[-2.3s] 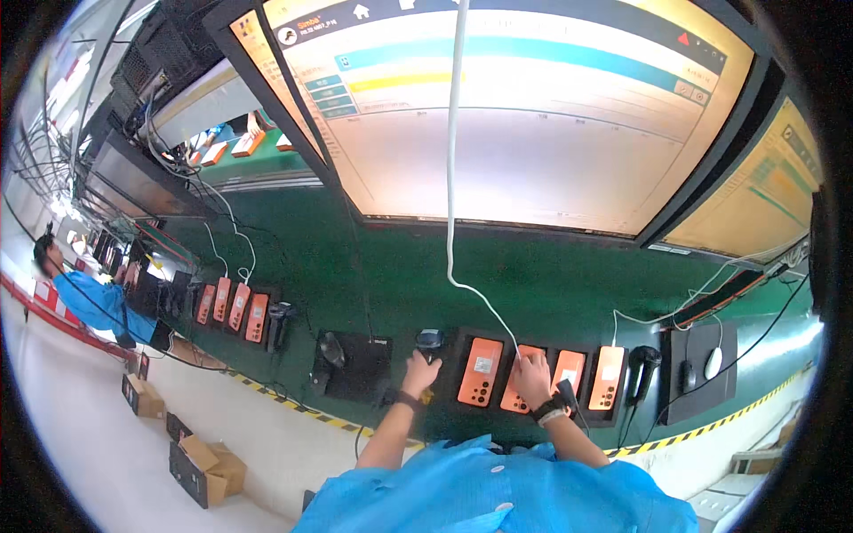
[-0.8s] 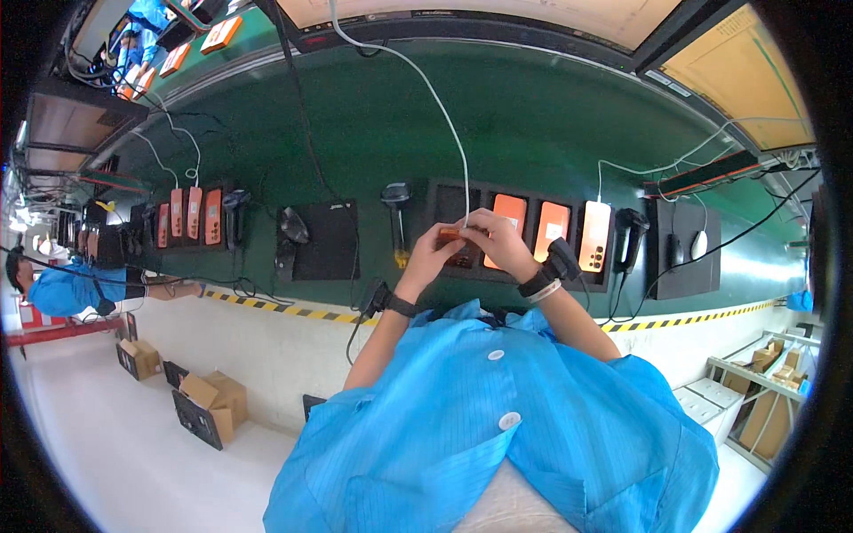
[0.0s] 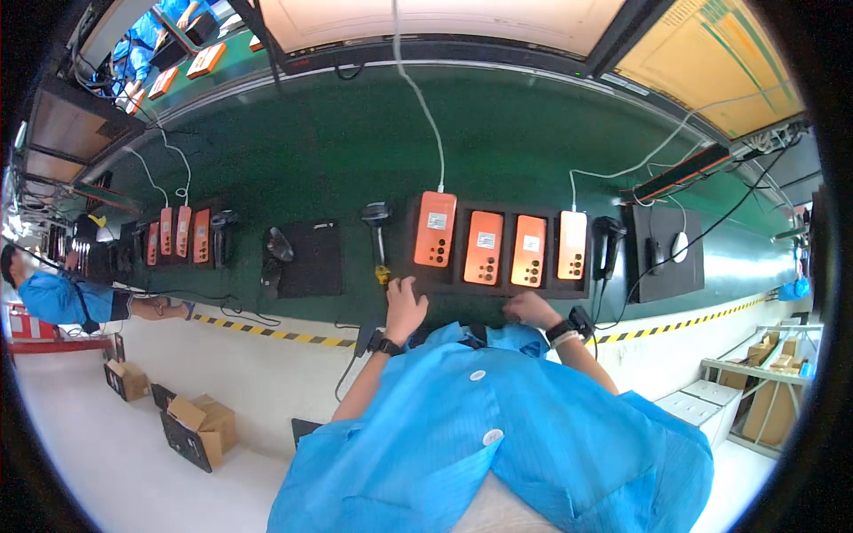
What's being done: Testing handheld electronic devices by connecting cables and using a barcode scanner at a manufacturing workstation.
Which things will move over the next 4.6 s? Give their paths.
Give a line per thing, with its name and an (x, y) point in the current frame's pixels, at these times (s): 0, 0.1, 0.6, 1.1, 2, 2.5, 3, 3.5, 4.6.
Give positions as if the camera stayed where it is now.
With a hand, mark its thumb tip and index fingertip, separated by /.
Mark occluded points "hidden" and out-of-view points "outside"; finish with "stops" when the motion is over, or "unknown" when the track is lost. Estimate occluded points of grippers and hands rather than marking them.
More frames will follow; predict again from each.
white USB cable: (181, 155) (181, 155) (181, 155) (181, 155) (181, 155) (181, 155) (181, 155) (181, 155) (181, 186)
orange smartphone: (183, 232) (183, 232) (183, 232) (183, 232) (183, 232) (183, 232) (183, 232) (183, 232) (201, 237)
left hand: (423, 298)/(410, 276) (423, 301)/(409, 277) (395, 398)/(395, 396) unknown
right hand: (505, 308)/(505, 304) (509, 315)/(509, 312) (481, 325)/(477, 322) (416, 400)/(416, 393) (245, 357)/(247, 356) (203, 300)/(208, 285) (225, 285)/(229, 266) (226, 282)/(231, 264) (210, 207)/(225, 208)

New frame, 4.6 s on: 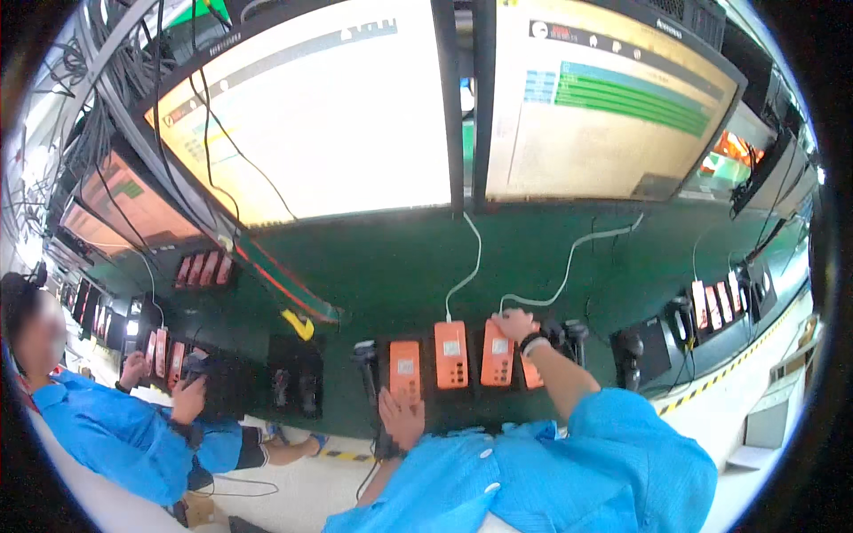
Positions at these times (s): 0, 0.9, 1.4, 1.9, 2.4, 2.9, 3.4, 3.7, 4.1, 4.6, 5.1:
white USB cable: (477, 264) (477, 264) (477, 264) (477, 264) (473, 265) (473, 267) (486, 251) (456, 259) stops
white USB cable: (562, 282) (566, 284) (616, 266) stops
left hand: (421, 402)/(398, 387) (422, 403)/(400, 388) (420, 400)/(403, 383) (417, 403)/(402, 388) (420, 402)/(400, 387) (420, 400)/(402, 382) (425, 400)/(405, 384) (421, 395)/(402, 379) (422, 416)/(396, 401) (407, 505)/(410, 507) (392, 524)/(401, 525)
right hand: (492, 318)/(501, 320) (500, 313)/(505, 316) (540, 344)/(552, 333) (529, 358)/(542, 342) (448, 330)/(454, 325) (447, 335)/(454, 335) (469, 295)/(470, 297) (491, 302)/(492, 288) (460, 349)/(456, 345) (373, 270)/(369, 269) (320, 249)/(313, 256)

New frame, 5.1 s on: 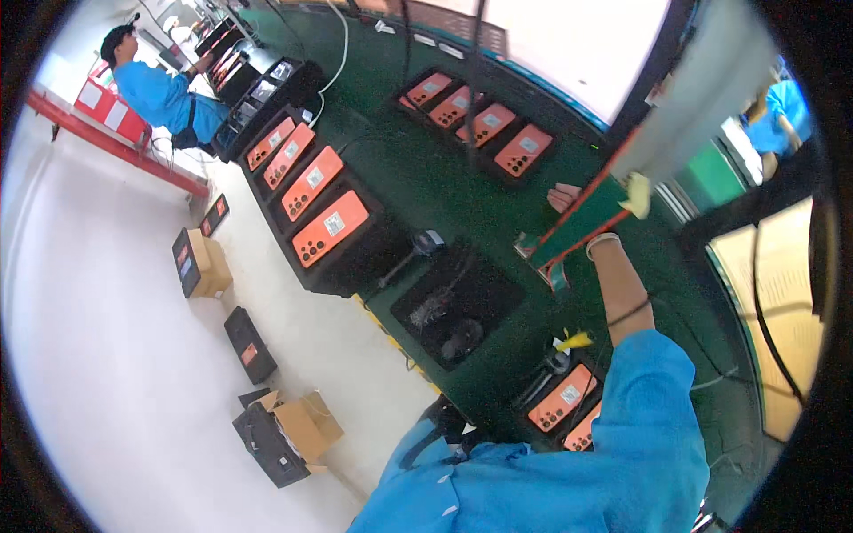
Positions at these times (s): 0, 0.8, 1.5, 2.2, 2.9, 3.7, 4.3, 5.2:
white USB cable: (711, 472) (711, 472) (711, 472) (711, 472) (711, 472) (708, 477) (719, 480) (708, 500)
black barcode scanner: hidden hidden hidden (644, 462) (641, 476) (649, 481) stops
black phone tray: (473, 120) (557, 191) (645, 412) (605, 441) stops
orange smartphone: (425, 91) (501, 154) (625, 370) (567, 413) stops
orange smartphone: (524, 149) (618, 220) (671, 449) (636, 462) (636, 462) (636, 462) (641, 472) (637, 485)
left hand: (394, 463)/(398, 466) (391, 461)/(393, 461) (514, 439)/(520, 433) (586, 441)/(590, 432) (636, 449)/(657, 419) (622, 447)/(617, 430) (657, 463)/(664, 445) (639, 484)/(644, 474)
right hand: (588, 190)/(575, 187) (633, 251)/(633, 250) (641, 477)/(651, 473) (639, 461)/(645, 458) (623, 483)/(618, 483) (677, 455)/(672, 453) (688, 463)/(681, 460) (657, 482)/(656, 476)

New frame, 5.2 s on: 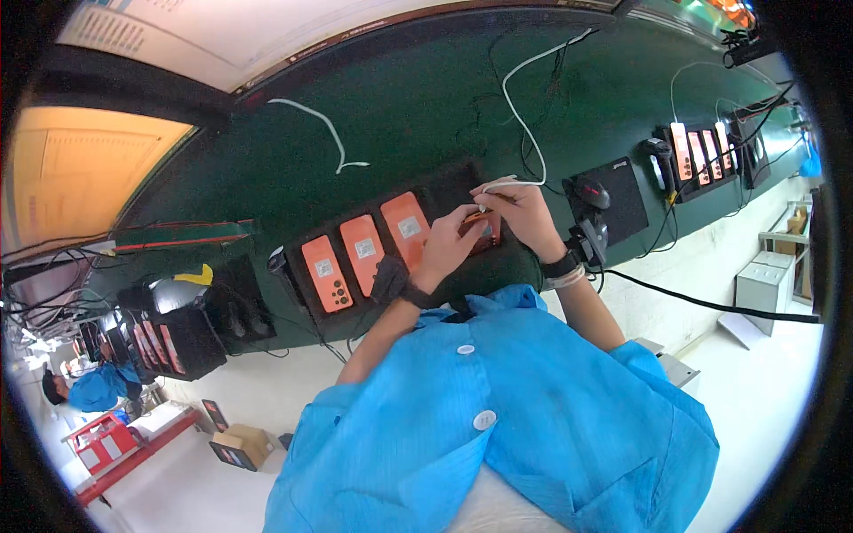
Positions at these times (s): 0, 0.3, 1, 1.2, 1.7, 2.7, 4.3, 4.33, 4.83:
white USB cable: (333, 131) (333, 131) (333, 131) (333, 131) (256, 213) (319, 199) (289, 224) (294, 220) (297, 157)
white USB cable: (529, 133) (529, 146) (520, 119) (504, 101) stops
orange smartphone: (327, 273) (327, 273) (327, 273) (327, 273) (327, 273) (327, 273) (332, 289) (332, 286) (315, 259)
orange smartphone: (481, 228) (481, 229) (464, 203) stops
left hand: (483, 224)/(480, 210) (483, 226)/(481, 212) (328, 268)/(324, 260) (302, 289)/(292, 287) (308, 282)/(308, 282) (311, 280)/(300, 280) (324, 293)/(316, 281) (324, 297)/(316, 286) (352, 323)/(355, 324)
right hand: (485, 202)/(479, 199) (479, 212)/(474, 203) (457, 173)/(460, 152) (390, 188)/(392, 156) (341, 256)/(329, 233) (355, 280)/(358, 259) (318, 281)/(318, 271) (320, 278)/(318, 267) (365, 276)/(362, 263)

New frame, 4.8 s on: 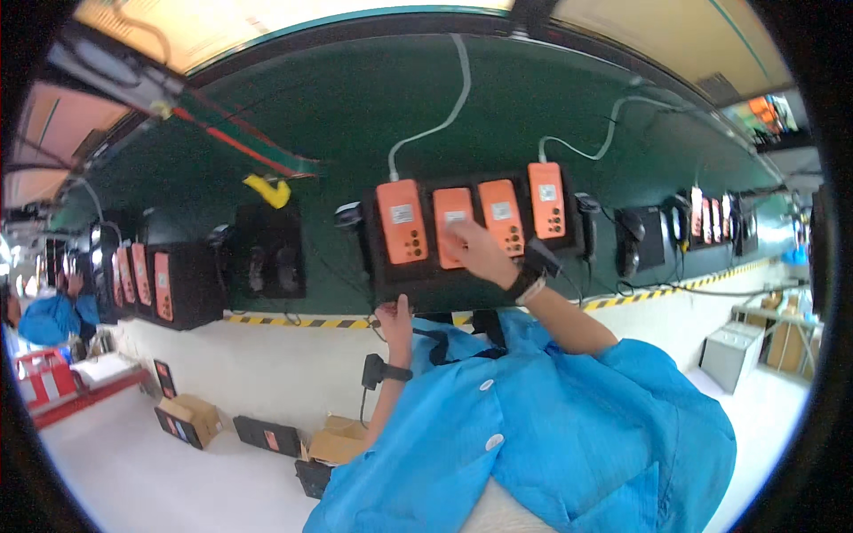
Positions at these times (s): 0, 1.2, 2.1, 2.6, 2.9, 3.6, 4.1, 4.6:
white USB cable: hidden (714, 142) (709, 144) (711, 187) (711, 184) (703, 170) (717, 181) (724, 168)
barcode scanner with yellow tape: (680, 216) (680, 216) (680, 216) (685, 224) (708, 239) (710, 229) (691, 209) (689, 215)
left hand: (401, 296)/(399, 299) (669, 279)/(666, 281) (670, 271)/(665, 269) (677, 235)/(669, 232) (698, 252)/(694, 251) (702, 240)/(696, 237) (684, 218)/(680, 211) (692, 222)/(685, 212)
right hand: (450, 245)/(448, 232) (669, 306)/(662, 305) (686, 189)/(681, 189) (698, 217)/(702, 205) (696, 219)/(700, 207) (693, 216)/(698, 204) (707, 224)/(706, 224) (715, 220)/(712, 216)

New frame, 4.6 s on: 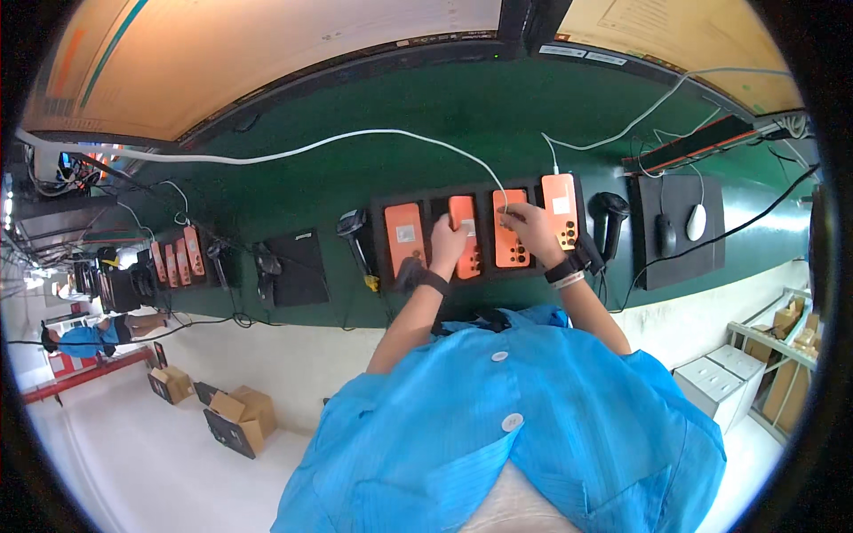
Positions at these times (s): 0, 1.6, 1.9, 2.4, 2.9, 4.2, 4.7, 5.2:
orange smartphone: (464, 236) (445, 206) stops
orange smartphone: (510, 228) (510, 228) (510, 228) (510, 228) (510, 228) (519, 238) (515, 246) (507, 231)
white USB cable: (393, 131) (361, 109) stops
white USB cable: (606, 141) (587, 191) (582, 212) (670, 245) (581, 257) (557, 261) (542, 263) (534, 257)
black barcode scanner: (609, 217) (609, 217) (609, 217) (610, 220) (539, 229) (602, 214) stops
left hand: (464, 226)/(452, 212) (501, 209)/(493, 186) (508, 218)/(493, 183) (511, 222)/(495, 182) (512, 210)/(497, 174) (526, 236)/(526, 227) (527, 247)/(527, 235) (503, 242)/(502, 226)
right hand: (504, 219)/(503, 213) (550, 179)/(559, 177) (558, 175)/(561, 176) (604, 229)/(625, 229) (526, 247)/(548, 236) (551, 217)/(551, 215) (533, 225)/(530, 221) (518, 220)/(517, 221)

